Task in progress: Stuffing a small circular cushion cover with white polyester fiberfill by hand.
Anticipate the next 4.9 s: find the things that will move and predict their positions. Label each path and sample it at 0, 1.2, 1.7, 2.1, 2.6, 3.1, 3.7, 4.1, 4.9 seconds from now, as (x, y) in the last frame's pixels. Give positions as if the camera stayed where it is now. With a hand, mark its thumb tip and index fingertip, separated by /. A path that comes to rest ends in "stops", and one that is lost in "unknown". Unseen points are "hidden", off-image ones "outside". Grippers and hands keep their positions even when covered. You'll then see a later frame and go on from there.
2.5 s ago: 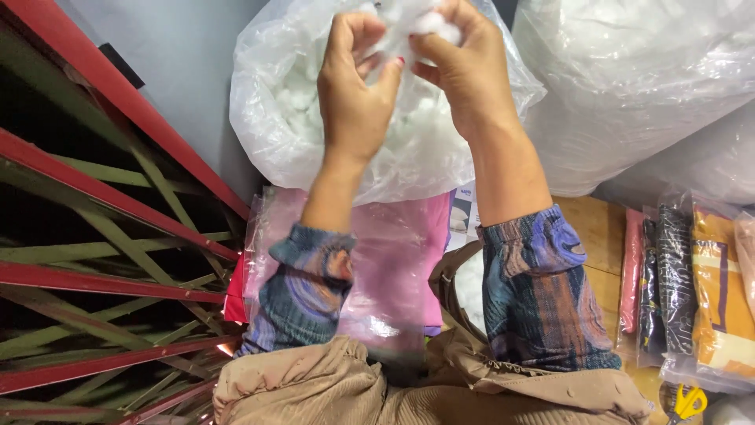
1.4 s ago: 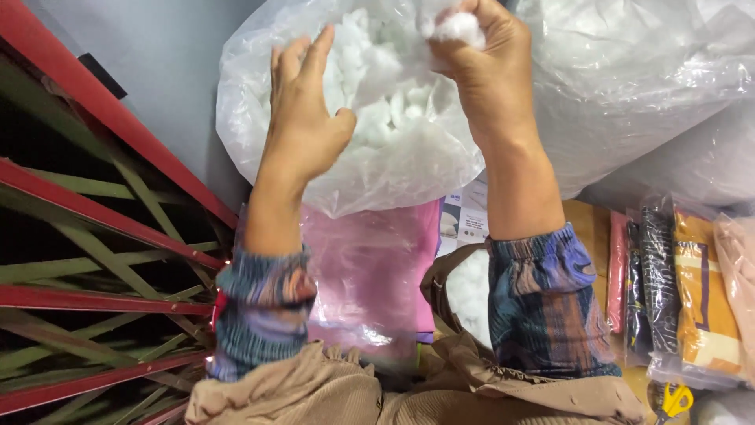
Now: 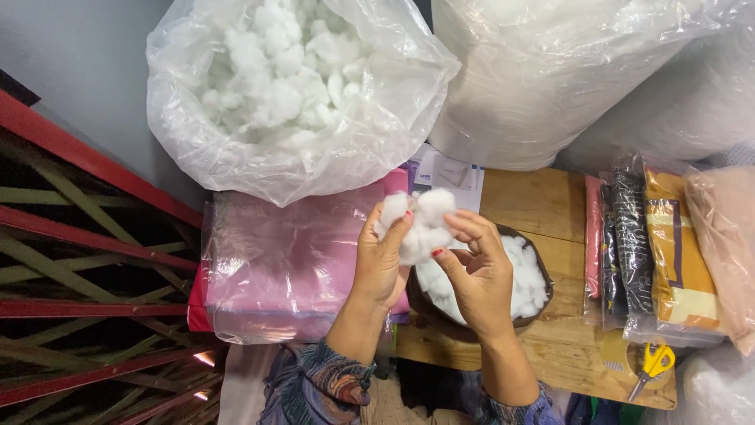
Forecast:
clump of white fiberfill: (419, 222) (465, 241) (476, 244) (476, 251) (468, 264) (450, 264) (460, 238) (454, 241) (460, 267)
left hand: (411, 213)/(405, 204) (465, 251)/(459, 228) (470, 264)/(461, 241) (468, 260)/(459, 238) (459, 274)/(460, 253) (443, 273)/(447, 254) (448, 253)/(444, 236) (457, 252)/(448, 238) (459, 286)/(463, 263)
right hand: (438, 249)/(451, 220) (483, 236)/(484, 212) (500, 238)/(500, 236) (489, 256)/(488, 241) (486, 280)/(483, 262) (469, 277)/(464, 277) (504, 242)/(511, 237) (477, 262)/(474, 244) (482, 274)/(480, 255)

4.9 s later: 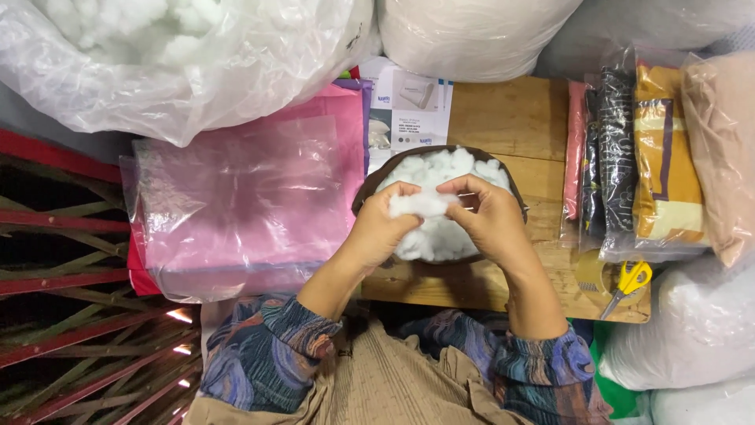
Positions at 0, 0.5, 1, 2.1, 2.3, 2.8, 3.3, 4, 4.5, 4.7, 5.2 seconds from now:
clump of white fiberfill: (421, 204) (408, 196) (415, 194) (440, 199) (445, 188) (447, 183) (428, 183) (452, 178) (448, 182) (454, 176) (455, 185)
left hand: (421, 225)/(425, 199) (417, 209)/(417, 187) (419, 206)/(418, 185) (447, 226)/(447, 176) (430, 218)/(435, 165) (418, 218)/(429, 157) (437, 205)/(433, 166) (425, 198)/(419, 165) (431, 203)/(428, 170) (425, 193)/(416, 169) (446, 206)/(428, 188)
right hand: (446, 209)/(444, 188) (425, 236)/(419, 219) (443, 220)/(439, 209) (461, 190)/(459, 179) (493, 170)/(494, 160) (521, 170)/(552, 154) (438, 202)/(448, 170) (505, 179)/(519, 162) (476, 187)/(483, 168) (519, 172)/(526, 162) (483, 180)/(486, 179)

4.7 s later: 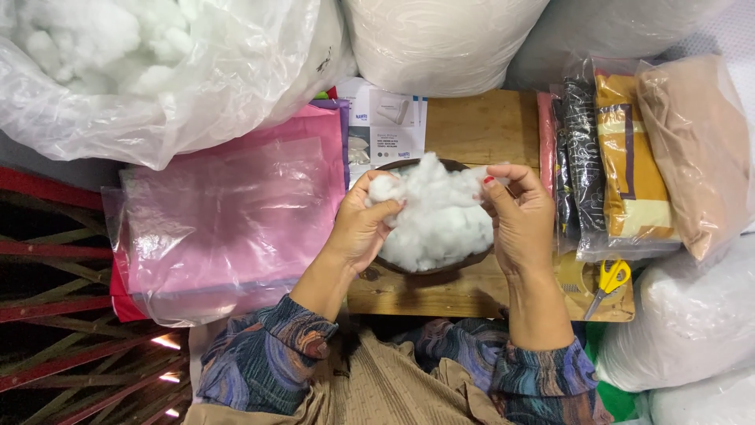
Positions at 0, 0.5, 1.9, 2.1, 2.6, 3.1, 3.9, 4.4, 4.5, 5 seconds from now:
clump of white fiberfill: (427, 187) (428, 195) (428, 197) (435, 195) (390, 196) (354, 178) (396, 185) (410, 185) (409, 187) (405, 201)
left hand: (401, 204)/(392, 182) (421, 216)/(402, 199) (414, 221)/(411, 203) (411, 219)/(409, 202) (400, 204)/(392, 188) (352, 169)/(339, 158) (381, 183)/(371, 169) (394, 191)/(398, 174) (394, 193)/(399, 176) (397, 208)/(400, 190)
right hand: (488, 180)/(494, 169) (454, 189)/(458, 188) (450, 184)/(461, 178) (472, 176)/(484, 174) (513, 163)/(525, 153) (548, 158)/(556, 157) (459, 175)/(459, 170) (424, 196)/(430, 175) (424, 197)/(428, 176) (421, 232)/(425, 195)

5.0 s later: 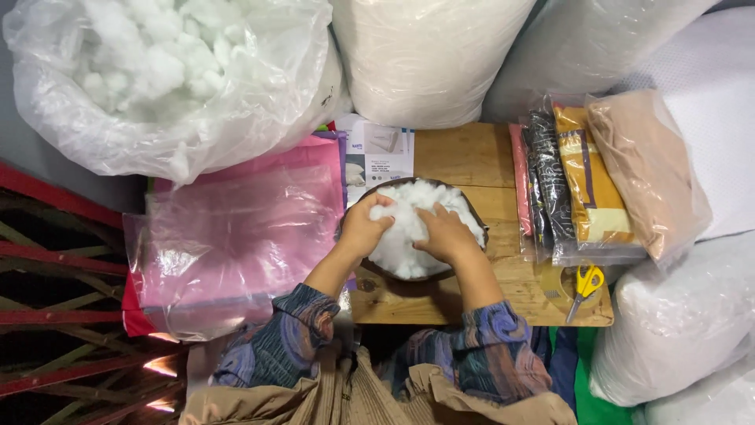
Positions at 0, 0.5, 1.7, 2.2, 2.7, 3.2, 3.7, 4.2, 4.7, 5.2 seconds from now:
clump of white fiberfill: (399, 216) (403, 210) (398, 198) (400, 201) (386, 192) (399, 201) (410, 198) (391, 201) (401, 201) (398, 212)
left hand: (392, 222)/(395, 206) (406, 222)/(397, 202) (385, 191)/(382, 192) (372, 184)/(379, 193) (370, 188)/(367, 193) (398, 217)/(394, 200) (382, 206)/(381, 197) (370, 196)/(375, 199) (376, 201)/(372, 200) (401, 227)/(397, 207)
right hand: (414, 244)/(417, 212) (413, 222)/(415, 216) (421, 203)/(421, 176) (424, 203)/(422, 195) (490, 198)/(498, 183) (396, 213)/(408, 185) (448, 197)/(455, 189) (386, 221)/(405, 198) (434, 198)/(437, 187) (400, 212)/(415, 186)

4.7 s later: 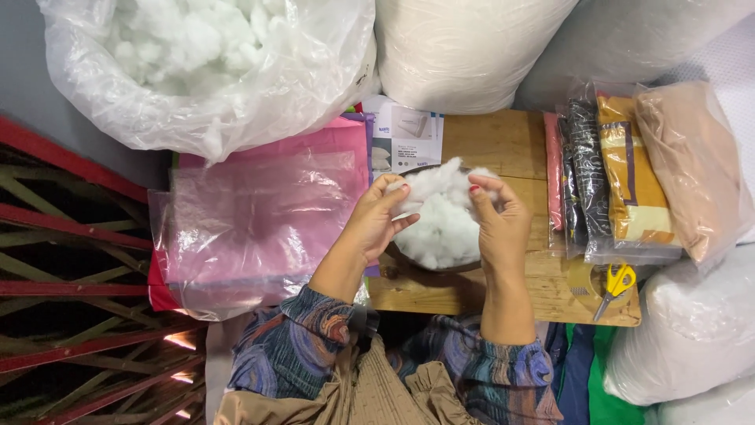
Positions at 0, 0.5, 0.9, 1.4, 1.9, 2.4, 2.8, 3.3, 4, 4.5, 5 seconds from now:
clump of white fiberfill: (434, 189) (430, 201) (450, 195) (400, 175) (442, 198) hidden hidden hidden hidden hidden hidden
left hand: (407, 188)/(402, 187) (432, 217)/(428, 196) (428, 203)/(423, 192) (394, 180)/(387, 170) (428, 220)/(426, 187) (438, 227)/(434, 198) (435, 242)/(431, 200) (426, 229)/(427, 201) (214, 174)/(210, 158) (191, 55)/(164, 12) outside
right hand: (470, 188)/(473, 176) (433, 201)/(449, 174) (474, 186)/(479, 184) (541, 181)/(549, 174) (454, 214)/(463, 183) (439, 213)/(441, 191) (430, 221)/(437, 197) (442, 218)/(442, 192) (215, 172)/(199, 165) (186, 36)/outside outside

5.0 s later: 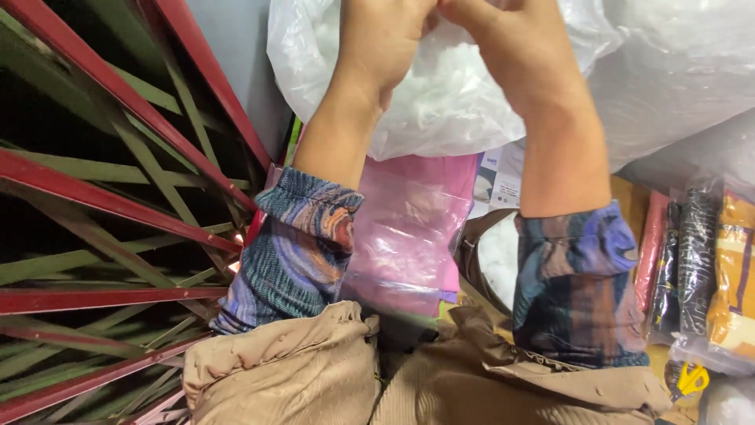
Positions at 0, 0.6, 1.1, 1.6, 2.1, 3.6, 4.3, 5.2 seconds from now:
thin tuft of white fiberfill: hidden (472, 10) (532, 21) (708, 19) (635, 231) (566, 272) (567, 269) (573, 265)
left hand: (429, 5)/outside (433, 30)/(448, 8) (444, 56)/(439, 25) (442, 52)/(435, 4) (549, 213)/(562, 208) (551, 274)/(554, 256) (557, 266)/(553, 265) (552, 265)/(553, 257)
right hand: outside (492, 26)/(488, 10) outside outside (634, 222)/(646, 208) (598, 287)/(605, 260) (594, 272)/(599, 261) (591, 275)/(594, 269)

